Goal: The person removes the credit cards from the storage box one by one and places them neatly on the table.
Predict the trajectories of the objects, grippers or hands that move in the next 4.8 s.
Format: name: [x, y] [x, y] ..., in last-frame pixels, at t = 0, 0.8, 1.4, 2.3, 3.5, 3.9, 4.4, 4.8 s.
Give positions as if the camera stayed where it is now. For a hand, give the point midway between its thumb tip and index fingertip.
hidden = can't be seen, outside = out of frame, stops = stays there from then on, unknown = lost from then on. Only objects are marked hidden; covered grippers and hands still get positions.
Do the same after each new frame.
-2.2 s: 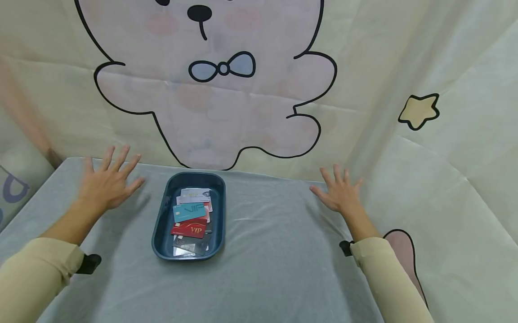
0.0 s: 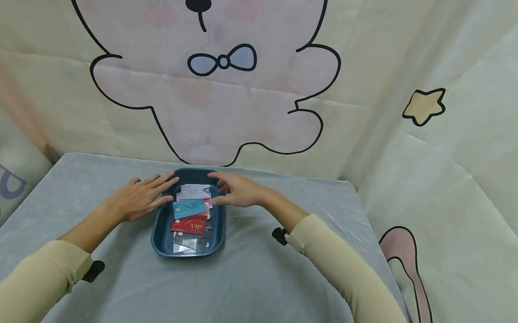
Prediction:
turquoise VIP card: [189, 208] [189, 208] [189, 208] [185, 210] [181, 208] [182, 205] [211, 187] [232, 173]
right hand: [210, 189] [197, 192] [194, 194] [189, 194] [194, 198] [192, 196] [220, 176] [245, 165]

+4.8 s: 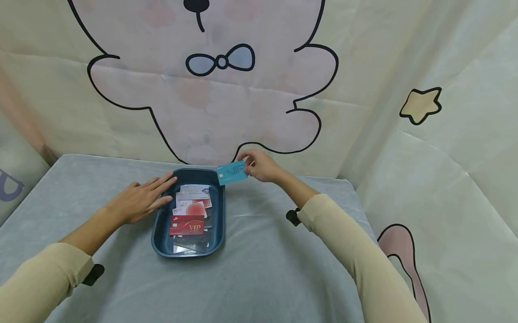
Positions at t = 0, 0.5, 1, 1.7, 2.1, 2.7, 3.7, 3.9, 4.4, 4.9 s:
turquoise VIP card: [231, 173] [247, 176] [249, 183] stops
white card with dark emblem: [194, 190] [194, 190] [194, 190] [194, 190] [194, 190] [194, 190] [194, 190] [191, 188] [189, 189] [183, 193]
right hand: [244, 165] [259, 171] [262, 180] [262, 180] [250, 160] [211, 170] [199, 185] [200, 185] [197, 187] [191, 186]

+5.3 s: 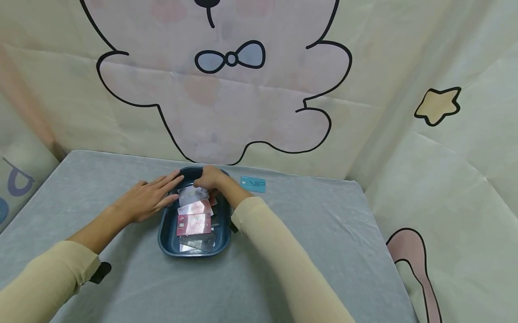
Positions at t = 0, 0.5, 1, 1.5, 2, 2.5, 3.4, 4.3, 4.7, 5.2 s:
white card with dark emblem: [193, 195] [189, 194] [207, 185] [230, 170] [265, 167] [280, 179] [282, 187] stops
right hand: [200, 184] [199, 186] [214, 176] [237, 160] [276, 159] [290, 171] [295, 182] [296, 180] [281, 165] [245, 161]

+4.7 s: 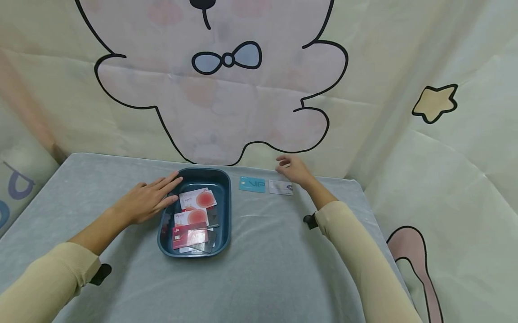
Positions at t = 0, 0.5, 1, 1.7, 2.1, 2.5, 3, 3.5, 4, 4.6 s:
right hand: [280, 165] [244, 161] [216, 176] [204, 184] [202, 187] [201, 189] stops

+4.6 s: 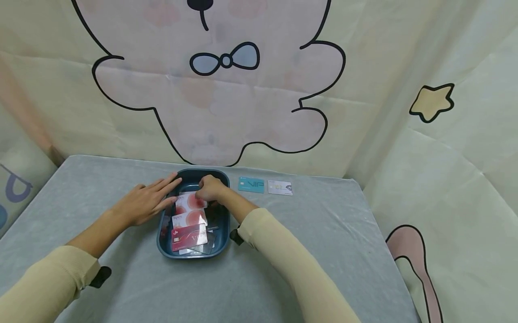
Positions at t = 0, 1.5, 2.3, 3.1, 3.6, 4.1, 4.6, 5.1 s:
white card with red circle: [190, 203] [204, 186] [242, 174] [251, 198] stops
right hand: [199, 192] [215, 179] [254, 171] [262, 196] [263, 202] [262, 203] [258, 189] [223, 183]

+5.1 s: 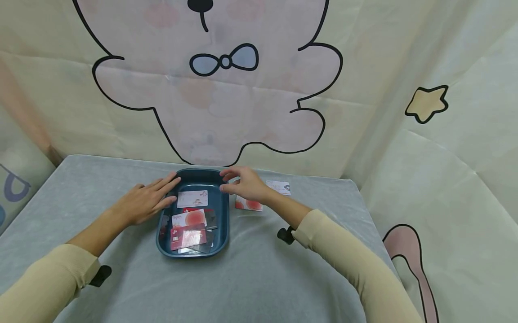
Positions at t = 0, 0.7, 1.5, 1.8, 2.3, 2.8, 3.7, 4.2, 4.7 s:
red VIP card: [189, 236] [189, 236] [188, 238] [187, 239] [186, 239] [186, 236] [196, 224] [227, 197] [257, 191]
right hand: [222, 183] [197, 211] [194, 222] [192, 224] [190, 224] [193, 223] [202, 212] [234, 185] [266, 181]

